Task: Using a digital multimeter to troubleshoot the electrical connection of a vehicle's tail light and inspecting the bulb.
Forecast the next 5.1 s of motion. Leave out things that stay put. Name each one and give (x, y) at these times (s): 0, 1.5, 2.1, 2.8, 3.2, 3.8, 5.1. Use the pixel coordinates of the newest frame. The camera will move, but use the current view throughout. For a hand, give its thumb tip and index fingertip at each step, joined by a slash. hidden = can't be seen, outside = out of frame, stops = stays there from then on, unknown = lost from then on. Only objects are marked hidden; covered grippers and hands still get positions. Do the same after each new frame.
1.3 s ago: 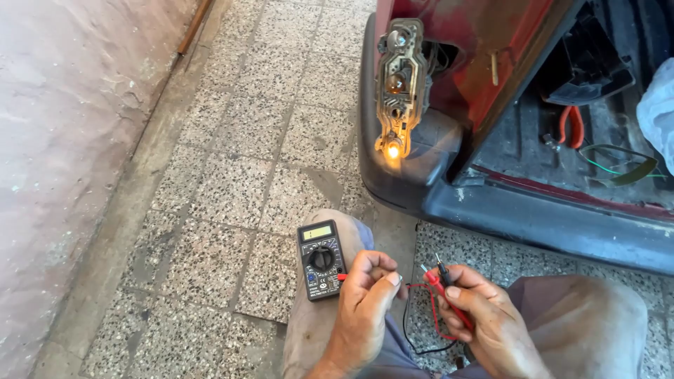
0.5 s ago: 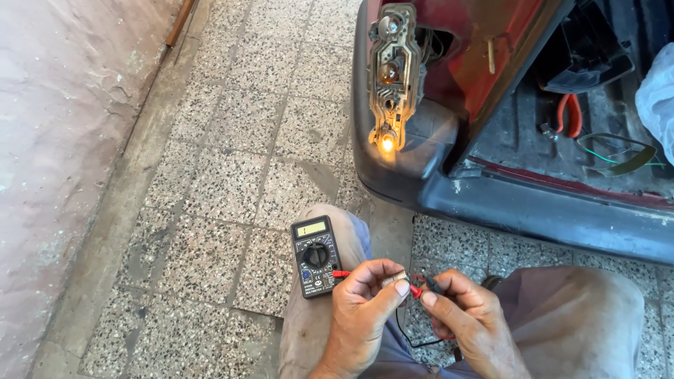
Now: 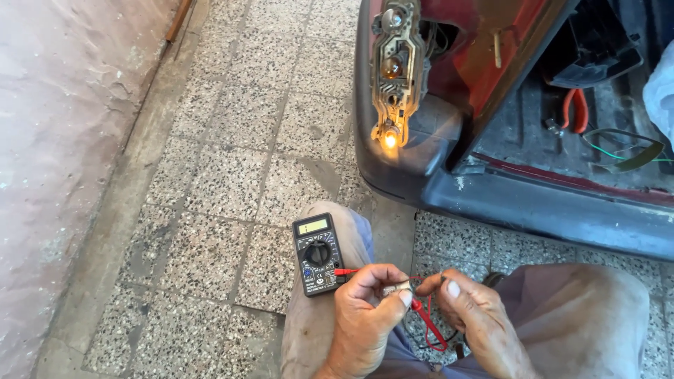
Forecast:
red test probe with lead: (421, 313) (428, 321) (427, 322) (426, 322) (421, 323) (436, 284) (423, 291)
black test probe with lead: (432, 280) (423, 283) (423, 284) (422, 285) (417, 283) (449, 290) (432, 296)
small clear bulb with metal base: (396, 288) (404, 295) (404, 295) (404, 295) (397, 294) (402, 283) (292, 250)
left hand: (405, 299)/(402, 281) (413, 308)/(411, 289) (412, 308)/(412, 289) (412, 309)/(411, 289) (406, 304)/(403, 287) (408, 290)/(410, 270) (287, 250)/(293, 232)
right hand: (450, 285)/(422, 295) (434, 294)/(428, 320) (436, 295)/(434, 322) (434, 296)/(434, 324) (427, 300)/(425, 320) (438, 298)/(428, 285) (432, 305)/(427, 292)

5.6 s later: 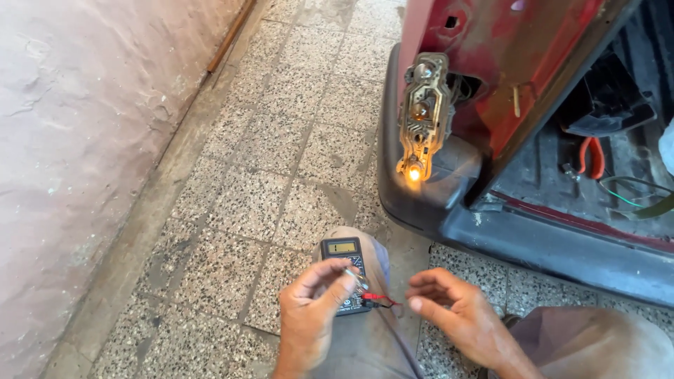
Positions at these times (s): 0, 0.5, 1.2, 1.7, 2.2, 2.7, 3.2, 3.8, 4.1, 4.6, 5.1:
black digital multimeter: (345, 272) (345, 272) (382, 281) (560, 225) (549, 177) (562, 172) stops
small clear bulb with metal base: (355, 279) (387, 293) (433, 314) (593, 348) hidden hidden hidden (498, 326) (500, 327) hidden hidden
left hand: (351, 286)/(349, 266) (327, 283)/(327, 265) (349, 295)/(350, 277) (549, 227)/(540, 222) (548, 174)/(527, 175) (578, 188)/(545, 170) (513, 333)/(514, 323) (504, 344)/(492, 319) (500, 341)/(494, 320) (513, 313)/(503, 319) (524, 312)/(512, 323)
right hand: (416, 307)/(409, 288) (390, 309)/(383, 295) (413, 333)/(408, 320) (598, 334)/(588, 338) (550, 330)/(541, 337) (538, 319)/(529, 317) (529, 322)/(523, 310) (524, 330)/(527, 330) (521, 324)/(524, 328) (614, 208)/(625, 197) (593, 189)/(600, 179)

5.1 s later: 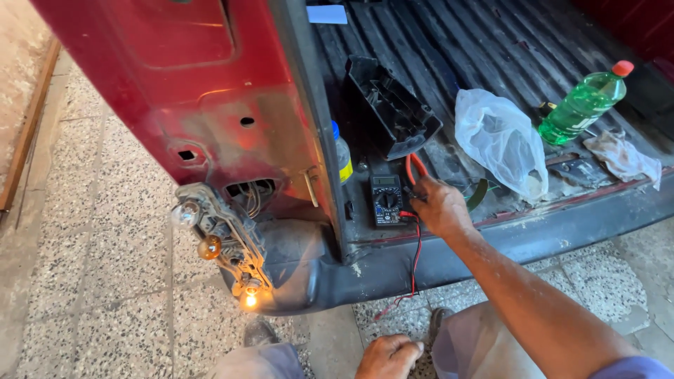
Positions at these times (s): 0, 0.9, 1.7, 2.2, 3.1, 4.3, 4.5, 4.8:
red test probe with lead: hidden hidden hidden hidden hidden (359, 332) (374, 325) (416, 367)
black test probe with lead: hidden hidden hidden hidden hidden (374, 338) (389, 358) outside
small clear bulb with metal base: (409, 192) (458, 241) (433, 293) (427, 301) (379, 324) (358, 346) (379, 354) outside
left hand: (415, 347)/(413, 361) (404, 343)/(411, 352) (401, 336)/(406, 334) (400, 336)/(406, 326) (379, 335)/(381, 325) (354, 347)/(369, 345) (375, 359)/(385, 354) outside
right hand: (417, 203)/(419, 192) (475, 252)/(449, 241) (445, 303)/(441, 286) (443, 309)/(437, 300) (420, 292)/(422, 293) outside outside (413, 341)/(389, 335)

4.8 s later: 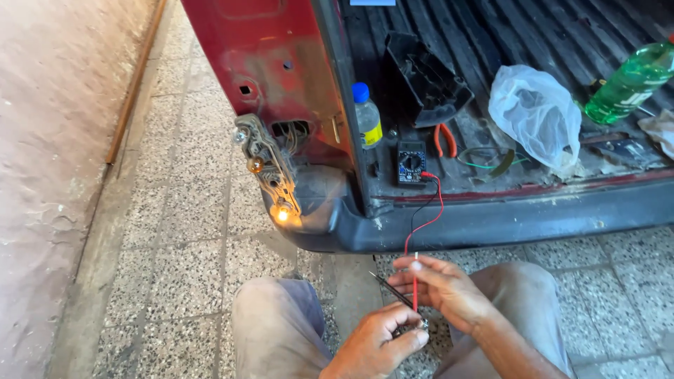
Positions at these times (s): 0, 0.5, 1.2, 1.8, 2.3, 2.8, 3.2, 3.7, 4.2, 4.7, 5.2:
red test probe with lead: (415, 286) (410, 290) (420, 284) (408, 290) (406, 292) (446, 289) (404, 309) (408, 311) stops
black test probe with lead: (395, 292) (388, 298) (411, 311) (400, 313) (394, 314) (393, 311) (389, 313) hidden hidden hidden hidden
small clear bulb with metal base: (420, 325) (412, 337) (383, 310) (376, 309) (375, 309) (364, 308) (373, 316) stops
left hand: (419, 338)/(421, 330) (411, 349)/(409, 338) (387, 322)/(391, 314) (381, 314)/(384, 310) (380, 315)/(379, 311) (373, 314)/(370, 308) (381, 324)/(377, 308) (384, 326)/(380, 312) stops
right hand: (417, 269)/(398, 265) (402, 299)/(391, 291) (412, 289)/(403, 292) (399, 297)/(394, 303) (397, 301)/(388, 301) (452, 270)/(418, 287) (406, 313)/(395, 313) (397, 317)/(391, 319) stops

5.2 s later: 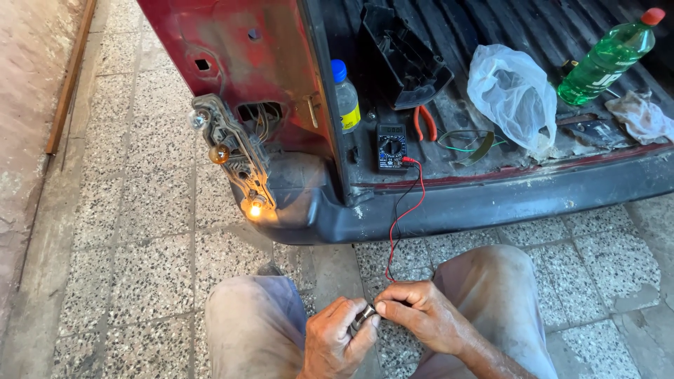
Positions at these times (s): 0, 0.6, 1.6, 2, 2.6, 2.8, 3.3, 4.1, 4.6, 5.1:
red test probe with lead: (398, 303) (388, 307) (430, 245) (434, 246) (430, 251) (427, 252) (421, 254) (421, 253) (437, 246) (417, 262)
black test probe with lead: hidden (374, 305) (418, 260) (423, 255) (422, 258) (419, 258) (411, 254) (410, 251) (424, 259) (396, 264)
small clear bulb with metal base: (362, 316) (358, 305) (419, 186) (438, 149) (445, 148) (448, 147) (454, 146) stops
small bulb with brass base: (371, 117) (371, 117) (371, 117) (371, 117) (371, 117) (371, 117) hidden hidden (389, 193) (376, 252)
left hand: (372, 320)/(369, 308) (365, 315)/(360, 302) (436, 200)/(427, 196) (436, 150)/(429, 145) (441, 146)/(448, 136) (449, 154)/(459, 149) (419, 121)/(416, 110) (373, 108)/(373, 102) (395, 196)/(389, 187) (378, 260)/(378, 244)
right hand: (383, 309)/(377, 317) (374, 318)/(382, 320) (413, 250)/(414, 254) (416, 252)/(419, 256) (416, 257)/(421, 260) (414, 259)/(419, 262) (408, 262)/(415, 265) (408, 260)/(416, 265) (419, 255)/(423, 247) (403, 270)/(398, 270)

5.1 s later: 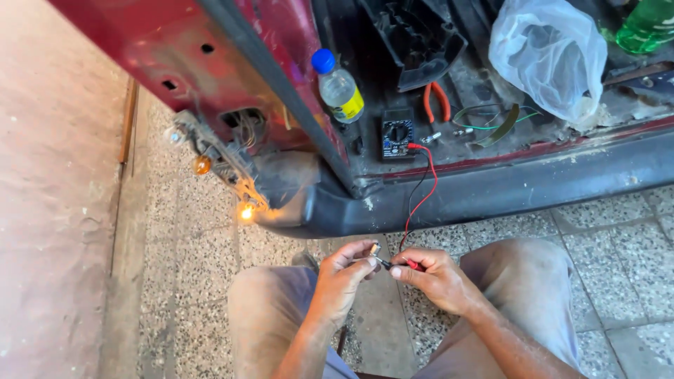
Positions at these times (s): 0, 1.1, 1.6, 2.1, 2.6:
red test probe with lead: (413, 264) (394, 263) stops
black test probe with lead: (390, 266) (400, 285) stops
small bulb with brass base: (374, 253) (378, 266) stops
left hand: (370, 263)/(373, 245) (379, 273)/(382, 261) stops

